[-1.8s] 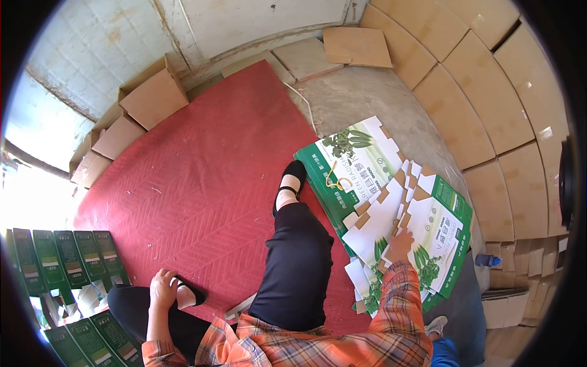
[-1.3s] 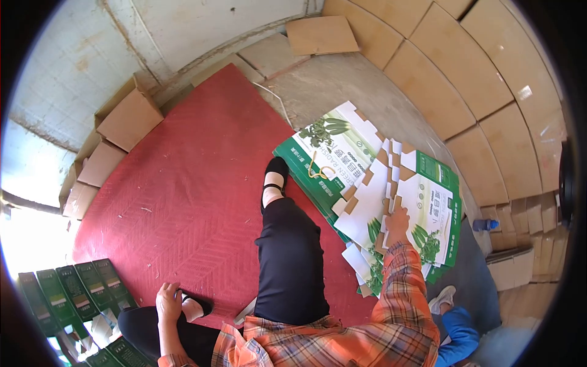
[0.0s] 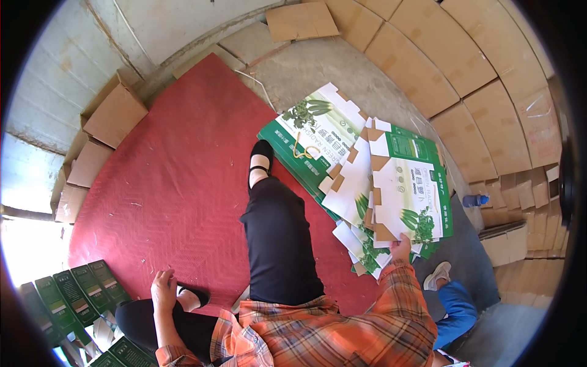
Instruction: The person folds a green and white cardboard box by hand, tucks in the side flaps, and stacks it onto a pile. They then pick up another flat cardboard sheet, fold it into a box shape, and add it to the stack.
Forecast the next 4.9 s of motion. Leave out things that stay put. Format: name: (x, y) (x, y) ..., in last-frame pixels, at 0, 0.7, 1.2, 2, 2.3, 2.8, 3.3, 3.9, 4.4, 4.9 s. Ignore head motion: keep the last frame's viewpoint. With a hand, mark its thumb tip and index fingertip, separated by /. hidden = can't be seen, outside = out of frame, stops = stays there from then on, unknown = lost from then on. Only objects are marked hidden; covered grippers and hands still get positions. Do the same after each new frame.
green and white cardboard box: (409, 193) (397, 118) (166, 185) (128, 277) (123, 284) (111, 282) (114, 271) (121, 254) (121, 256) (116, 265)
left hand: (173, 278)/(172, 269) (159, 279)/(155, 269) (121, 293)/(89, 275) (122, 295)/(123, 289) (123, 295)/(122, 288) (96, 287)/(96, 281) (102, 281)/(89, 269) (139, 253)/(112, 237) (145, 250)/(114, 235) (130, 272)/(103, 264)
right hand: (403, 229)/(401, 230) (431, 162)/(427, 158) (251, 142)/(244, 141) (186, 174)/(185, 166) (158, 266)/(152, 256) (167, 235)/(156, 225) (164, 211)/(145, 188) (168, 212)/(156, 201) (155, 166)/(158, 169) (161, 197)/(142, 189)

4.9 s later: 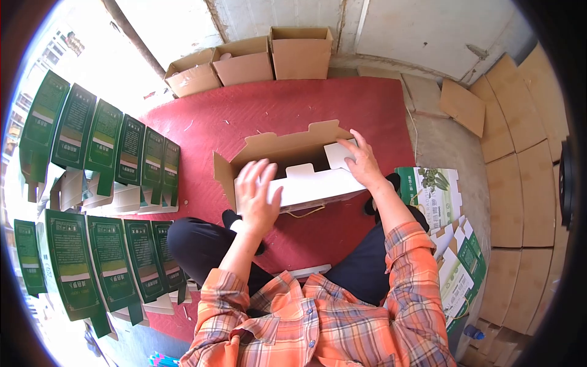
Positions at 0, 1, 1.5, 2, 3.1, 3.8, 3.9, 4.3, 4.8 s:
green and white cardboard box: (292, 174) (298, 184) (301, 193) (306, 205) (306, 184) (307, 197) stops
left hand: (277, 188)/(271, 161) (256, 185)/(250, 163) (272, 194)/(262, 169) (230, 174)/(236, 179) (240, 186)/(246, 195) (260, 207)/(256, 188) (263, 210)/(257, 188) (271, 221)/(261, 193) (271, 193)/(269, 184)
right hand: (347, 158)/(338, 139) (351, 162)/(339, 147) (334, 184)/(338, 152) (367, 148)/(364, 159) (365, 202)/(364, 192) (360, 189)/(358, 183) (359, 190)/(357, 183) (355, 190)/(358, 183) (351, 199)/(354, 184)

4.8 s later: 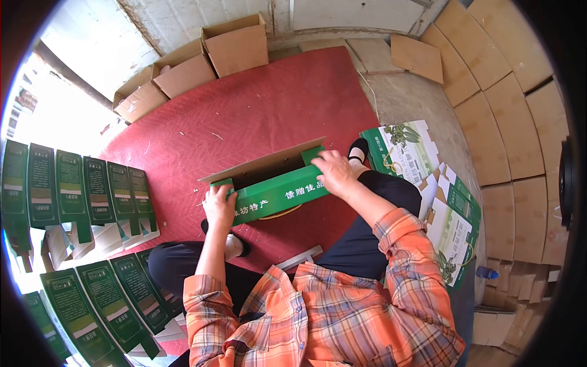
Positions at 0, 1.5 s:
left hand: (235, 192)/(231, 184) (259, 215)/(255, 183)
right hand: (317, 176)/(316, 160) (311, 194)/(295, 172)

